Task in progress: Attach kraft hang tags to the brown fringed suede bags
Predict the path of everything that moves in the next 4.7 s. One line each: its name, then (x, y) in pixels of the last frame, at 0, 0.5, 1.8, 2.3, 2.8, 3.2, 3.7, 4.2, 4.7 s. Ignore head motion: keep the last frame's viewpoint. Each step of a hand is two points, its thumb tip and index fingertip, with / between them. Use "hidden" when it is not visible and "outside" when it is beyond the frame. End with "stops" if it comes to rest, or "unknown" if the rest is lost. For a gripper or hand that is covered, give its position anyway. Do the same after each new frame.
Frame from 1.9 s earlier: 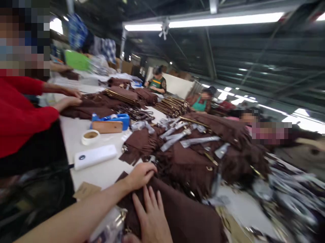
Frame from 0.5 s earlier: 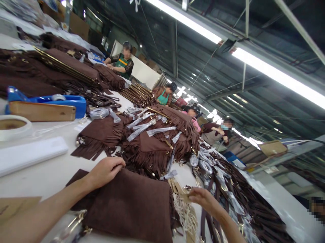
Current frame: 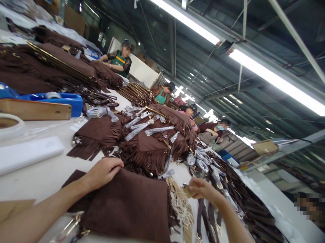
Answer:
brown fringed suede bag: (127, 206) (127, 205) (118, 188) hidden hidden hidden hidden (128, 200) (130, 206)
bunch of kraft hang tags with strings: (186, 192) hidden (184, 145) (94, 87) (48, 92) (49, 89) hidden hidden hidden
left hand: (118, 168)/(121, 172) (118, 168)/(121, 173) (116, 174)/(121, 177) unknown

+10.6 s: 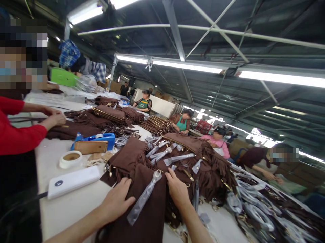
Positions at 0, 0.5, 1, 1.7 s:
brown fringed suede bag: (141, 206) (142, 221) (139, 222) (161, 235)
left hand: (134, 197)/(137, 183) (169, 187)/(172, 188) (159, 165)/(159, 166) outside
right hand: (172, 183)/(165, 176) (176, 190)/(176, 191) unknown

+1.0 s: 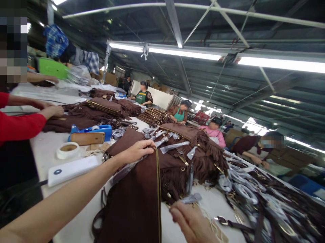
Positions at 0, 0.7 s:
brown fringed suede bag: (135, 201) (154, 209)
left hand: (153, 151)/(154, 152) (146, 225)/(141, 229)

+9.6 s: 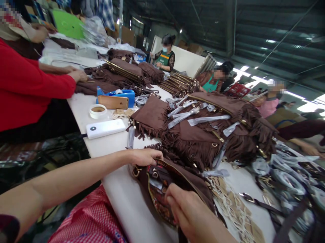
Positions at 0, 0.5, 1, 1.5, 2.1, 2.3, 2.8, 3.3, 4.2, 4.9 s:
brown fringed suede bag: (175, 192) (174, 190) (175, 190) (173, 191) (173, 190) (173, 189) (173, 187) (171, 185) stops
left hand: (152, 166)/(160, 166) (150, 166)/(158, 165) (147, 173)/(152, 177) (145, 174)/(150, 181) (146, 180)/(150, 180) (148, 179)/(150, 181) (160, 183)/(161, 185) (164, 187)/(164, 190) (165, 184)/(167, 190) (164, 185)/(167, 186)
right hand: (169, 193)/(167, 204) (166, 181)/(162, 189) (163, 184)/(159, 190) (160, 185)/(155, 189) (158, 184)/(152, 188) (163, 193)/(158, 186) (178, 184)/(178, 189) (189, 182)/(185, 179) (175, 182)/(173, 188) (170, 187)/(163, 192)

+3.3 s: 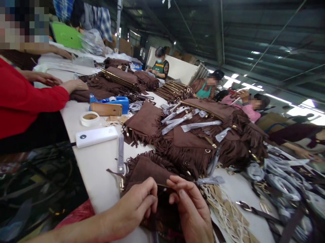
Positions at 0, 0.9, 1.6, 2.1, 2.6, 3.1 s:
right hand: (180, 193)/(176, 190) (165, 194)/(164, 199) (160, 199)/(154, 205) (159, 201)/(156, 209) (161, 202)/(157, 205) (161, 202)/(158, 205)

